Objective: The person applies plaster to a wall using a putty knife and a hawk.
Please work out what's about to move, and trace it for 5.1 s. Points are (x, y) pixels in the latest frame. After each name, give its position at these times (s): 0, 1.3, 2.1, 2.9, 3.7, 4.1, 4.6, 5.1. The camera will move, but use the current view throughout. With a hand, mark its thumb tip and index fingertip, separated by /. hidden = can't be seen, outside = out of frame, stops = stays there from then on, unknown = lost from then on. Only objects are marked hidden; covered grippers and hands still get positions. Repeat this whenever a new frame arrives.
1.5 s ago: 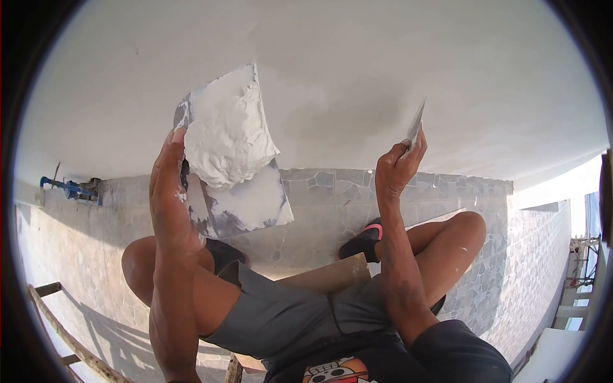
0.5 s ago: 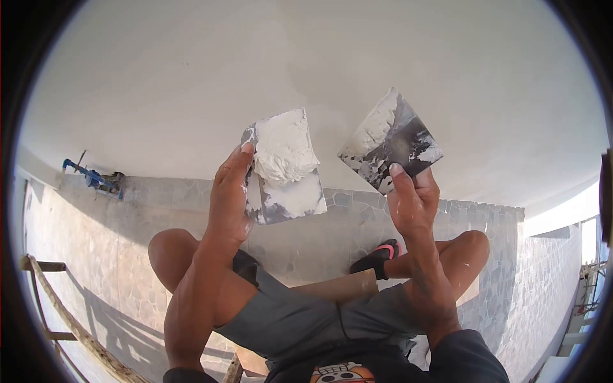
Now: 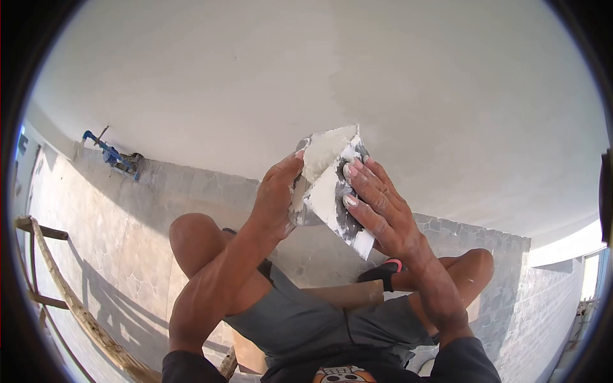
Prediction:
wide metal hawk heaped with plaster: (321, 161) (320, 185) (290, 177) (300, 169) (284, 163) (279, 168) (274, 157) (273, 163)
small flat metal putty knife: (340, 206) (389, 207) (421, 155) (428, 143) (371, 141) (409, 158) (370, 134) (438, 177)
left hand: (303, 155)/(327, 152) (293, 157)/(311, 158) (251, 144)/(270, 140) (255, 138)/(273, 136) (236, 137)/(258, 133) (231, 141)/(253, 133) (229, 137)/(251, 131) (228, 137)/(249, 131)
right hand: (352, 215)/(345, 199) (422, 205)/(392, 195) (410, 172)/(425, 150) (427, 164)/(428, 140) (366, 163)/(354, 143) (410, 174)/(396, 159) (374, 155)/(359, 137) (433, 190)/(424, 172)

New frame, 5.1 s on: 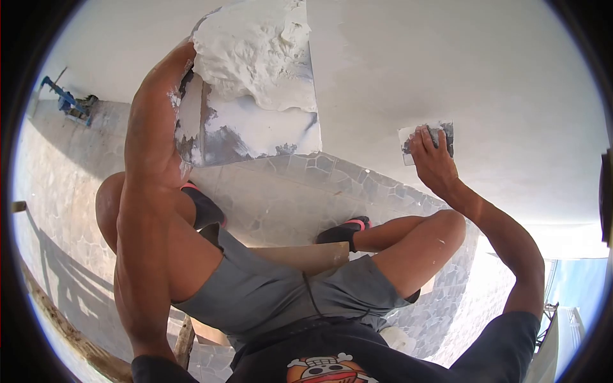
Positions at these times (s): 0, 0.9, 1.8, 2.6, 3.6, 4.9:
small flat metal putty knife: (426, 143) (410, 142) (422, 146) (420, 139) (464, 114) (387, 113)
left hand: (195, 39)/(225, 40) (198, 44)/(224, 45) (203, 40)/(228, 43) (206, 42)/(232, 43) (222, 38)/(245, 40) (208, 42)/(237, 40)
right hand: (419, 156)/(412, 135) (405, 157)/(398, 138) (417, 160)/(411, 140) (414, 149)/(408, 129) (459, 129)/(463, 106) (386, 130)/(388, 106)

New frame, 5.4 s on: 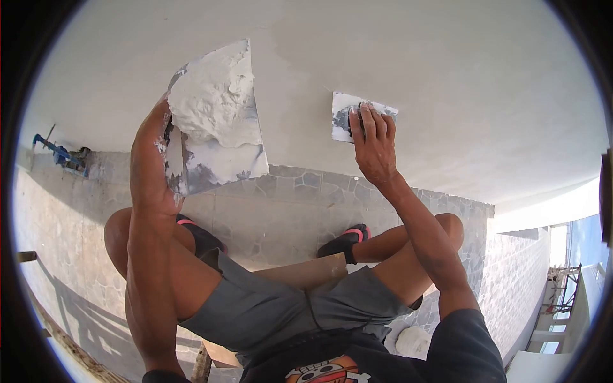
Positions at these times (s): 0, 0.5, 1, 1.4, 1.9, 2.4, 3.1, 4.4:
wide metal hawk heaped with plaster: (216, 123) (226, 115) (217, 120) (219, 118) (212, 120) (220, 117) (220, 117) (185, 128)
small flat metal putty knife: (362, 118) (343, 87) (361, 148) (322, 118) (379, 139) (344, 142) (354, 112) (371, 152)
left hand: (163, 98)/(190, 91) (174, 92)/(197, 86) (155, 103)/(182, 89) (161, 95)/(186, 90) (156, 100)/(181, 94) (162, 92)/(188, 86) (165, 92)/(190, 89) (143, 112)/(161, 108)
right hand: (361, 132)/(358, 111) (344, 106)/(330, 82) (361, 162)/(351, 145) (329, 138)/(321, 122) (383, 150)/(372, 130) (343, 153)/(340, 136) (353, 131)/(357, 107) (356, 158)/(370, 151)

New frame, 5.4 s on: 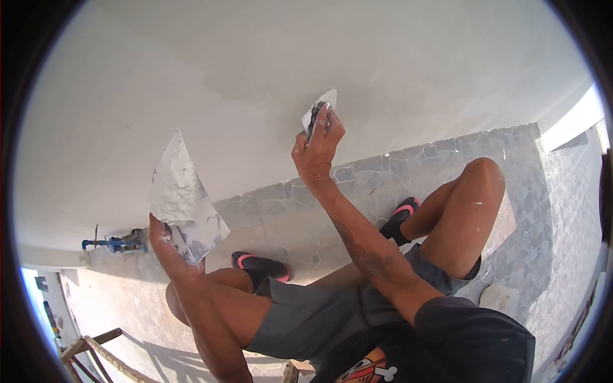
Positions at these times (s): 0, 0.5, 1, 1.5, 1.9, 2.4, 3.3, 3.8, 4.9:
wide metal hawk heaped with plaster: (187, 201) (188, 203) (191, 200) (195, 195) stops
small flat metal putty knife: (319, 113) (378, 88) (324, 145) (366, 86) (404, 108) (382, 71) (387, 130) (337, 127) (363, 111)
right hand: (309, 135)/(326, 107) (372, 114)/(380, 84) (327, 160)/(319, 141) (363, 104)/(365, 78) (388, 119)/(401, 102) (379, 98)/(384, 65) (379, 143)/(387, 125) (347, 144)/(347, 118) (365, 128)/(359, 103)

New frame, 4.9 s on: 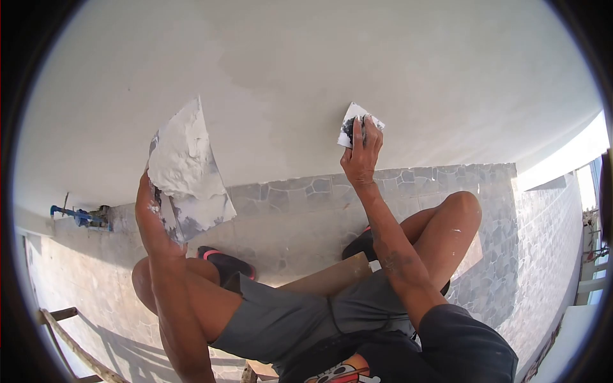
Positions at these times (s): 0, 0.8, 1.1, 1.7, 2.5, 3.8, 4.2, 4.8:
small flat metal putty knife: (360, 126) (345, 147) (344, 147) (337, 151) (312, 209) (365, 128) (352, 107) (370, 106)
left hand: (144, 173)/(159, 158) (139, 179)/(153, 162) (139, 180)/(153, 163) (139, 179)/(154, 162) (132, 175)/(149, 162) (130, 179)/(147, 171) (128, 183)/(142, 173) (133, 181)/(148, 167)
right hand: (357, 143)/(358, 118) (348, 153)/(350, 147) (347, 153)/(349, 147) (341, 156)/(341, 149) (315, 209)/(319, 205) (373, 137)/(371, 131) (347, 132)/(352, 102) (365, 132)/(368, 101)

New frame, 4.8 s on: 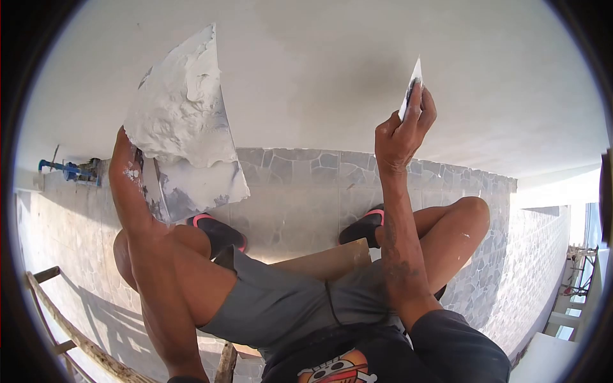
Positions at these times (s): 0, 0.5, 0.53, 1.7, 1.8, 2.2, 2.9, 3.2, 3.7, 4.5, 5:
wide metal hawk heaped with plaster: (187, 132) (186, 131) (187, 130) (187, 109) (187, 99) (167, 92) hidden (65, 92) (75, 109) (96, 98) (97, 93)
small flat metal putty knife: (412, 89) (332, 122) (329, 125) (205, 184) (196, 184) (196, 124) (171, 105) (182, 84) (61, 69) (90, 96) (73, 86)
left hand: (122, 132)/(144, 116) (121, 125)/(147, 106) (122, 123)/(146, 107) (154, 109)/(198, 88) (153, 103)/(197, 81) (136, 103)/(167, 84) unknown
right hand: (399, 115)/(414, 84) (338, 135)/(323, 116) (338, 136)/(324, 118) (248, 188)/(168, 171) (251, 189)/(165, 173) (248, 124)/(179, 117) (205, 116)/(180, 99) (203, 89)/(197, 81) unknown

